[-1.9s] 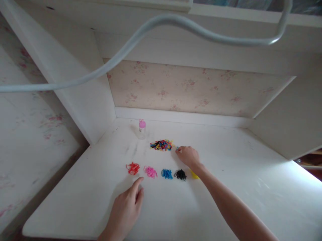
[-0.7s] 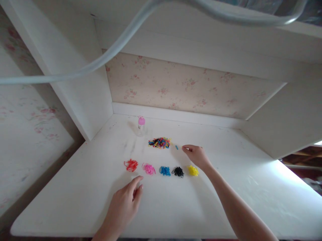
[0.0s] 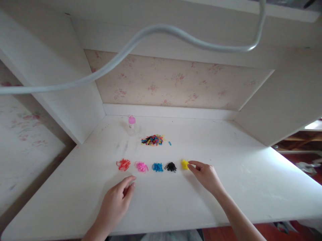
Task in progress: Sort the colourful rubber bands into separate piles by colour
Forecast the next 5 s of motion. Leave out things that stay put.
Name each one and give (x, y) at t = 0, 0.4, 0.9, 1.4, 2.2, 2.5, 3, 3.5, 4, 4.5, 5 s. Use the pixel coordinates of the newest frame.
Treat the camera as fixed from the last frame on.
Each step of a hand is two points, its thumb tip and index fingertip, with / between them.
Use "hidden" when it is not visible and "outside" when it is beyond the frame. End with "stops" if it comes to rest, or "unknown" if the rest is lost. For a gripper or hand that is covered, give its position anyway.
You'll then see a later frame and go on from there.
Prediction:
blue rubber band: (170, 143) (170, 143) (170, 143) (174, 140) (171, 141) (161, 166) (158, 167) hidden hidden hidden hidden
left hand: (133, 185)/(135, 180) (158, 164)/(159, 164) (171, 144)/(168, 145) (175, 143)/(171, 142) (171, 143)/(169, 144) (160, 168)/(160, 169) (155, 168)/(155, 171) (147, 172)/(148, 174) (122, 181)/(124, 182) (122, 183)/(126, 181) (123, 183)/(128, 182)
right hand: (190, 164)/(188, 164) (198, 167)/(195, 168) (199, 169)/(195, 170) (198, 169)/(194, 171) (197, 170)/(194, 171) (196, 170)/(194, 171) (195, 170)/(193, 171) (195, 170)/(194, 171) (174, 156)/(173, 159) (153, 147)/(154, 148) (155, 143)/(157, 146)

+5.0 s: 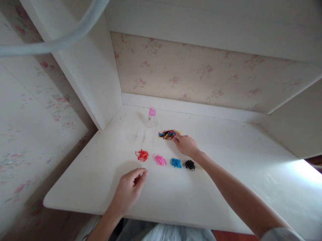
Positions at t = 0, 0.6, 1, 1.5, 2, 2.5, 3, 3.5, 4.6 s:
yellow rubber band: (173, 139) (185, 139) (208, 162) hidden hidden hidden hidden hidden hidden
pink rubber band: hidden hidden hidden hidden hidden hidden (165, 148) (162, 159) hidden
left hand: (146, 174)/(149, 173) (147, 175)/(150, 173) (149, 177)/(151, 174) (161, 161)/(161, 163) (175, 142)/(171, 143) (175, 139)/(172, 140) (166, 146)/(164, 147) (162, 158)/(160, 162) (144, 172)/(143, 173)
right hand: (175, 139)/(175, 142) (188, 139)/(187, 141) (211, 161)/(207, 162) (221, 169)/(217, 169) (223, 172)/(217, 171) (223, 173)/(217, 171) (222, 173)/(216, 171) (222, 173)/(216, 172) (191, 144)/(188, 145)

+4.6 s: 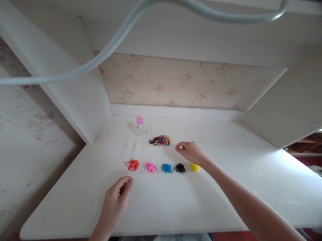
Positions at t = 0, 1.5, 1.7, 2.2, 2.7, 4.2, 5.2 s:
red rubber band: hidden (162, 136) (149, 149) (130, 163) hidden hidden hidden
yellow rubber band: hidden hidden hidden hidden hidden (158, 144) (210, 168)
left hand: (133, 182)/(133, 183) (135, 183)/(136, 188) (135, 184)/(136, 189) (135, 184)/(137, 189) (137, 182)/(137, 189) (159, 145)/(158, 147) (197, 159)/(194, 163)
right hand: (178, 147)/(176, 149) (164, 137)/(163, 138) (153, 150)/(153, 153) (138, 167)/(136, 168) (168, 175)/(164, 175) (195, 189)/(189, 188) (196, 190)/(190, 189)

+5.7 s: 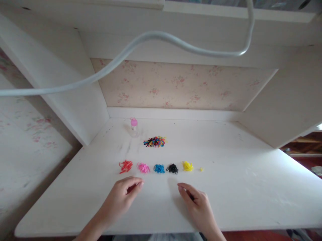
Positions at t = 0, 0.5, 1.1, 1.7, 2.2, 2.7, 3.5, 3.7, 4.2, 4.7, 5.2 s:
yellow rubber band: hidden hidden hidden (166, 142) (173, 145) (189, 161) hidden hidden hidden hidden hidden
yellow rubber band: hidden hidden hidden hidden hidden hidden hidden hidden hidden (180, 144) (187, 159)
left hand: (142, 183)/(146, 185) (133, 189)/(137, 188) (132, 189)/(138, 190) (133, 188)/(137, 191) (133, 188)/(138, 190) (134, 190)/(139, 190) (158, 151)/(158, 155) (164, 139)/(163, 140) unknown
right hand: (180, 189)/(177, 189) (206, 174)/(204, 172) (196, 161)/(194, 163) (168, 142)/(168, 142) (175, 145)/(174, 148) (192, 160)/(190, 163) (205, 168)/(203, 169) (204, 169)/(203, 170) stops

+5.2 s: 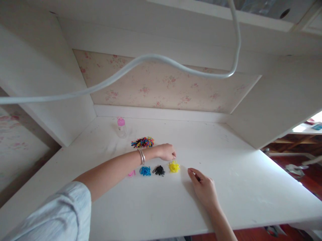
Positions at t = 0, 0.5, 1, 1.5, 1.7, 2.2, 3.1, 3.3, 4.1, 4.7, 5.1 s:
blue rubber band: hidden hidden hidden hidden hidden (146, 142) (144, 167) (144, 167) hidden hidden hidden
left hand: (173, 158)/(175, 160) (124, 156)/(127, 156) (90, 192)/(93, 188) (88, 194)/(94, 189) (87, 194)/(93, 189) (88, 194)/(93, 190) (90, 194)/(95, 190) (89, 195)/(95, 190) (134, 162)/(136, 164) (147, 151)/(145, 152) (148, 151)/(144, 152)
right hand: (190, 171)/(187, 172) (191, 167)/(189, 168) (161, 149)/(159, 151) (140, 143)/(142, 145) (141, 141)/(142, 144) (147, 141)/(147, 145) (149, 165)/(150, 174) (150, 165)/(152, 173) (172, 186)/(170, 185) (173, 186)/(170, 187) (173, 187)/(170, 188)

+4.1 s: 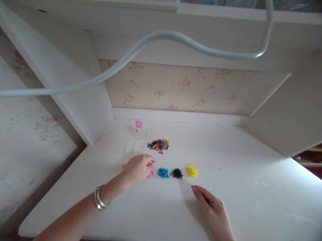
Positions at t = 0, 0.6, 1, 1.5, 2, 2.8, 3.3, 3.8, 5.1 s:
black rubber band: hidden hidden (165, 153) (170, 156) (181, 171) hidden hidden hidden hidden
red rubber band: hidden hidden hidden hidden hidden hidden (162, 153) (145, 158) hidden
left hand: (154, 163)/(155, 165) (165, 153)/(161, 154) (165, 153)/(161, 153) (169, 155)/(168, 157) (181, 170)/(180, 172) (126, 190)/(128, 187) (122, 192)/(126, 187) (123, 191)/(128, 189) (145, 168)/(147, 169)
right hand: (194, 190)/(190, 189) (195, 191)/(190, 191) (195, 191)/(190, 192) (194, 190)/(189, 191) (194, 191)/(190, 190) (176, 171)/(174, 174) (163, 152)/(164, 152) (148, 157)/(150, 159) (199, 195)/(196, 192)

